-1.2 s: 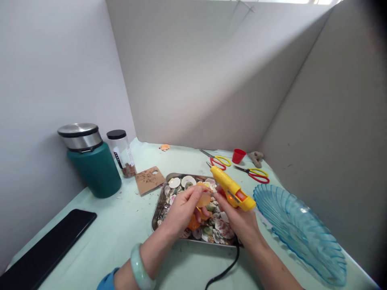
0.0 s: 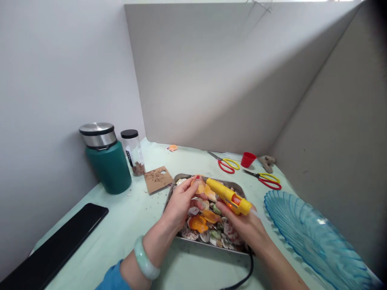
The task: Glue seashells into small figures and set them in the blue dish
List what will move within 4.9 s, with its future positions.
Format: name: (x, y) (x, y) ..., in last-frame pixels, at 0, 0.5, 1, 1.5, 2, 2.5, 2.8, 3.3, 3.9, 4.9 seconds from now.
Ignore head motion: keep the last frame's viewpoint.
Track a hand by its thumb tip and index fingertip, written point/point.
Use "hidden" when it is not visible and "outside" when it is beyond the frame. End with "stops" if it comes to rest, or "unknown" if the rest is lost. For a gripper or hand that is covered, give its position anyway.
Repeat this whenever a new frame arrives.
left hand: (202, 182)/(205, 182) (202, 182)/(204, 180) (200, 181)/(203, 184) (203, 185)/(206, 190) (203, 186)/(206, 190) (202, 184)/(203, 190) (199, 188)/(203, 182) (196, 187)/(201, 179) (203, 187)/(204, 194) (205, 185)/(204, 194)

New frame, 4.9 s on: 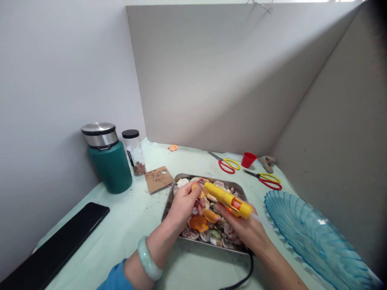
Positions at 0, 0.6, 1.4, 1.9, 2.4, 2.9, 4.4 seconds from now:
yellow hot glue gun: (228, 200) (228, 200) (231, 198) (230, 199) (230, 198) (232, 199) (244, 195)
orange seashell figure: (198, 188) (198, 188) (198, 187) (197, 186) (198, 186) (198, 187) (214, 202)
left hand: (205, 185)/(204, 193) (204, 185)/(204, 193) (200, 184)/(202, 189) (200, 183)/(201, 188) (201, 183)/(202, 189) (202, 185)/(201, 191) (217, 195)/(216, 196)
right hand: (218, 205)/(216, 198) (217, 206)/(215, 198) (219, 204)/(218, 197) (219, 205)/(217, 198) (219, 204)/(218, 198) (220, 204)/(219, 198) (226, 198)/(226, 194)

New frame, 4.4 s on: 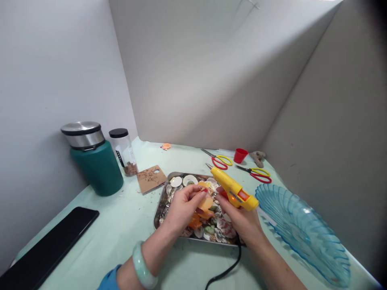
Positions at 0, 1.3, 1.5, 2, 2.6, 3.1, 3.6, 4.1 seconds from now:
left hand: (209, 192)/(208, 193) (205, 188)/(206, 193) (204, 187)/(206, 193) (203, 186)/(204, 194) (203, 186)/(203, 195) (207, 189)/(207, 191) (210, 192)/(208, 194) (209, 193)/(207, 195)

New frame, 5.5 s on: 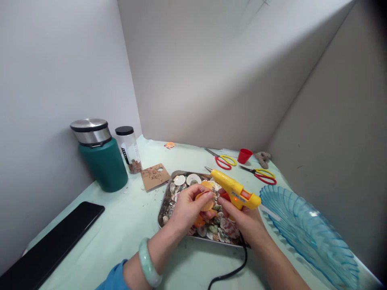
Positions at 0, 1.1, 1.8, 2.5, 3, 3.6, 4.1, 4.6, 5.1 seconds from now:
left hand: (215, 193)/(211, 195) (219, 197)/(214, 197) (216, 192)/(216, 196) (216, 190)/(214, 198) (214, 190)/(214, 198) (220, 197)/(220, 193) (215, 191)/(210, 199) (219, 198)/(214, 198) (218, 195)/(214, 198)

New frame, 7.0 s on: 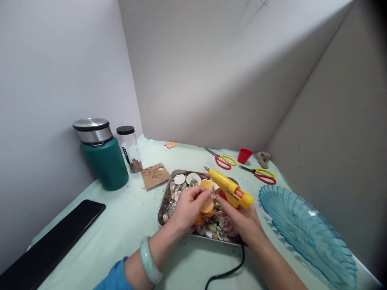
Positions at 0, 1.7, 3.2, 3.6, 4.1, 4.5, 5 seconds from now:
yellow hot glue gun: (231, 189) (224, 199) (219, 207) stops
orange seashell figure: (207, 202) (189, 184) (189, 190) (189, 190) (188, 190) stops
left hand: (215, 192)/(213, 199) (194, 181)/(193, 182) (195, 186)/(194, 190) (194, 184)/(192, 190) (193, 183)/(190, 188) (190, 179)/(188, 185) (192, 180)/(188, 186)
right hand: (218, 195)/(216, 192) (217, 205)/(215, 201) (217, 208)/(213, 205) stops

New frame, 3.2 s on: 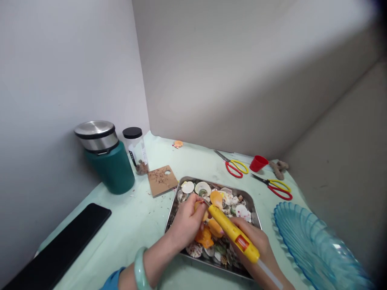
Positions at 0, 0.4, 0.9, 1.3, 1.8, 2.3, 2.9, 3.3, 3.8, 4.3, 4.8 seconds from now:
left hand: (207, 204)/(205, 208) (206, 202)/(203, 207) (204, 200)/(201, 205) (202, 197)/(199, 201) (204, 198)/(199, 202) (208, 202)/(204, 204) (208, 206)/(204, 207) (209, 206)/(205, 207) (209, 204)/(203, 206) (208, 202)/(201, 205) (204, 196)/(198, 200)

